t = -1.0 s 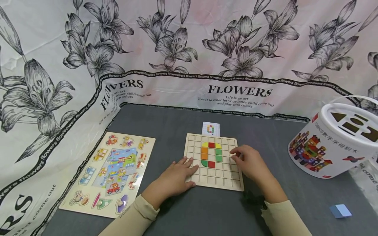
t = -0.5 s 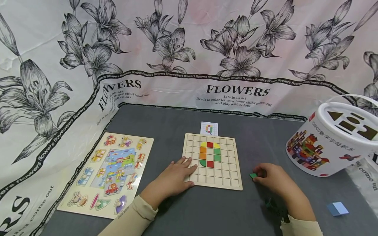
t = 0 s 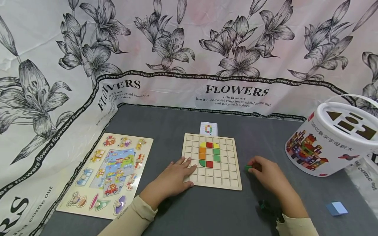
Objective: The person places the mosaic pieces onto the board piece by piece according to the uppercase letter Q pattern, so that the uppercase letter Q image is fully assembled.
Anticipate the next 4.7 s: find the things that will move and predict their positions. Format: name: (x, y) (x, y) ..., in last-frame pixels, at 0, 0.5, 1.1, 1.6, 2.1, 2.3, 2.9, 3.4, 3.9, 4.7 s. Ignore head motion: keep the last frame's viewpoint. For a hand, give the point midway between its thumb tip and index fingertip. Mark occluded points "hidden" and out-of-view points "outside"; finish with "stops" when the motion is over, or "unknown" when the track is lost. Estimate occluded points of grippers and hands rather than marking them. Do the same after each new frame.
green quarter-circle mosaic piece: (247, 168) (217, 165) stops
dark blue mosaic piece: hidden hidden (262, 182) (261, 179) (260, 177) (260, 176) (236, 171) (227, 171) (218, 171) hidden
right hand: (249, 168) (220, 163) (220, 163) (241, 160) (262, 177) (262, 176) (239, 172) (218, 174) (221, 173) unknown

